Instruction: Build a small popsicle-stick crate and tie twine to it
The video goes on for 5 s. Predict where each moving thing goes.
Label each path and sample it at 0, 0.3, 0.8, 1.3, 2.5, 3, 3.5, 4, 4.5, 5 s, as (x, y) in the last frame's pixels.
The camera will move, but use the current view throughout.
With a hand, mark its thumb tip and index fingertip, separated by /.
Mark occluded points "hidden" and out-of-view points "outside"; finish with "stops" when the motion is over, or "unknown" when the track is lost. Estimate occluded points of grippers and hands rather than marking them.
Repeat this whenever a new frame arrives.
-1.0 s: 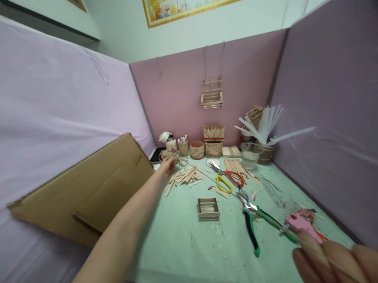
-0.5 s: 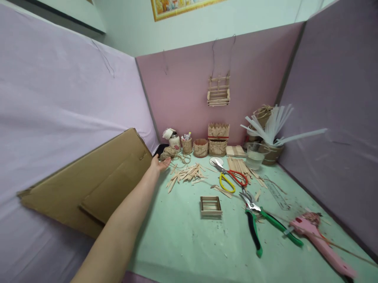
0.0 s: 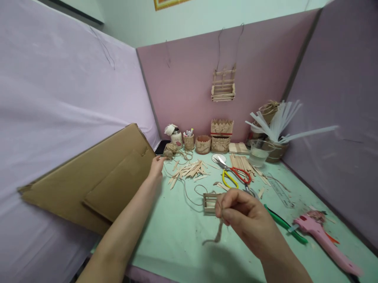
strand of jute twine: (198, 203) (198, 180) (201, 188) (201, 191) (202, 189) (199, 188) (200, 189) (198, 192) (200, 189) (198, 189)
right hand: (216, 203)/(222, 204) (200, 181)/(203, 183) (201, 187)/(202, 188) (202, 187)/(202, 189) (204, 187)/(203, 186) (203, 188)/(200, 189) stops

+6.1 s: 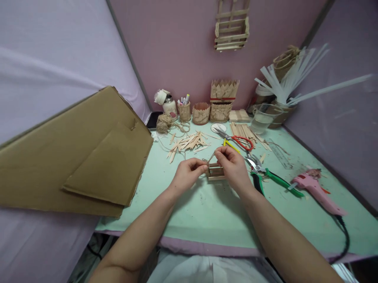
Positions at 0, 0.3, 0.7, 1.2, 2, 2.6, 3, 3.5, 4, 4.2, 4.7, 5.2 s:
left hand: (210, 167)/(209, 166) (210, 161)/(210, 163) (209, 162)/(209, 160) (212, 168)/(214, 169) (205, 161)/(207, 159) (204, 161)/(207, 160) (206, 162)/(207, 160) (205, 162)/(207, 160) (207, 162)/(208, 163) (205, 161)/(206, 162) (207, 161)/(205, 162) (206, 159)/(204, 159)
right hand: (216, 151)/(217, 154) (214, 151)/(215, 154) (212, 151)/(209, 160) (220, 147)/(219, 154) (209, 159)/(209, 161) (210, 160)/(209, 160) (209, 160)/(210, 162) (208, 158)/(209, 160) (209, 157)/(214, 155) (209, 158)/(213, 154) (209, 158)/(214, 156) (210, 160)/(207, 161)

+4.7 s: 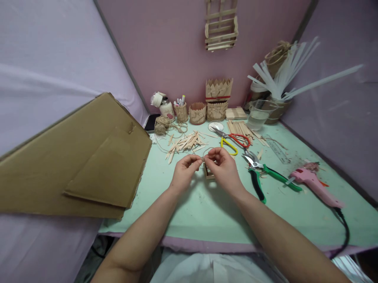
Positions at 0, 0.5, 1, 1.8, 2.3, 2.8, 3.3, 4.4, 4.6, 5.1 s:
strand of jute twine: (203, 159) (202, 157) (202, 158) (203, 156) (204, 157) (196, 153) (201, 156) (205, 160) (205, 161) (207, 163)
left hand: (202, 160)/(201, 161) (202, 159)/(200, 158) (202, 158)/(199, 160) (202, 163)/(202, 164) (204, 161)/(203, 159) (192, 153)/(188, 151) (202, 156)/(199, 155) (201, 151)/(201, 151) (207, 154)/(203, 151) (205, 160)/(207, 154)
right hand: (204, 157)/(210, 155) (205, 159)/(203, 160) (205, 160)/(204, 164) (208, 154)/(209, 159) (211, 149)/(207, 159) (211, 154)/(206, 153) (208, 161)/(209, 161) (214, 167)/(210, 167) (212, 169)/(208, 168) (213, 173)/(210, 173)

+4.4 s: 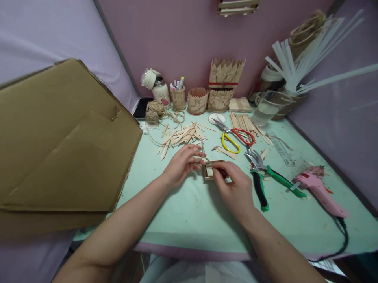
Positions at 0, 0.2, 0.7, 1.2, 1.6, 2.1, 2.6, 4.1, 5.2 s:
strand of jute twine: (205, 160) (205, 161) (206, 164) (205, 164) (205, 163) (205, 163) (205, 165) (205, 163) (194, 156)
left hand: (202, 150)/(201, 149) (208, 154)/(202, 149) (205, 160)/(207, 153) (205, 161)/(206, 152) (205, 160)/(206, 152) (205, 161)/(205, 151) (206, 161)/(204, 151) (206, 158)/(203, 150) (198, 153)/(192, 143)
right hand: (216, 169)/(211, 169) (213, 172)/(208, 171) (213, 176)/(209, 176) (210, 179)/(207, 178) (210, 179)/(206, 178) (210, 180)/(206, 178) (210, 180)/(207, 180) (210, 180)/(207, 180) (196, 159)/(196, 160)

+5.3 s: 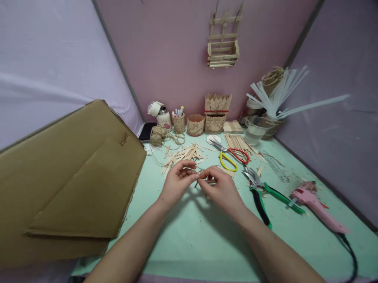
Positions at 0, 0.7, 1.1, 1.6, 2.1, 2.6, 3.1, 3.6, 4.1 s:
strand of jute twine: (198, 175) (202, 174) (201, 175) (204, 175) (204, 176) (202, 175) (208, 175) (210, 171) (211, 177)
left hand: (201, 174)/(194, 165) (203, 178)/(196, 174) (200, 179)/(196, 174) (202, 181)/(201, 175) (203, 179)/(198, 171) (202, 180)/(199, 173) (204, 180)/(199, 175) (205, 179)/(200, 174) (208, 185)/(205, 179)
right hand: (200, 177)/(200, 180) (205, 175)/(204, 175) (204, 180)/(207, 182) (207, 175)/(204, 177) (208, 175)/(209, 177) (205, 177)/(205, 180) (215, 167)/(216, 173) (220, 166)/(215, 165) (219, 173)/(210, 173)

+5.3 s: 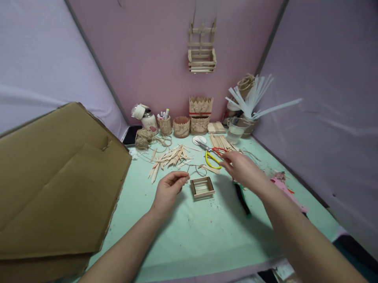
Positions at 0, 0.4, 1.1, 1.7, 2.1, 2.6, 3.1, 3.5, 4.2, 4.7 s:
strand of jute twine: (196, 170) (194, 171) (194, 169) (193, 168) (184, 170) (185, 175) stops
scissors with red and yellow handles: (213, 153) (209, 153) (218, 145) (215, 158) (213, 198) (216, 212) (211, 213) (210, 212) (209, 155) (201, 157)
left hand: (188, 178)/(188, 175) (185, 175)/(183, 172) (184, 174)/(182, 172) (181, 172)/(177, 170) (181, 172)/(175, 170) (183, 182)/(183, 169) (188, 192)/(188, 175) (188, 193)/(189, 176) (185, 176)/(180, 167) (181, 176)/(177, 167)
right hand: (219, 163)/(220, 163) (211, 158)/(214, 153) (228, 155)/(228, 150) (224, 168)/(222, 163) (212, 209)/(211, 209) (219, 218)/(220, 227) (212, 218)/(221, 229) (211, 218)/(222, 228) (214, 162)/(218, 161) (201, 164)/(203, 166)

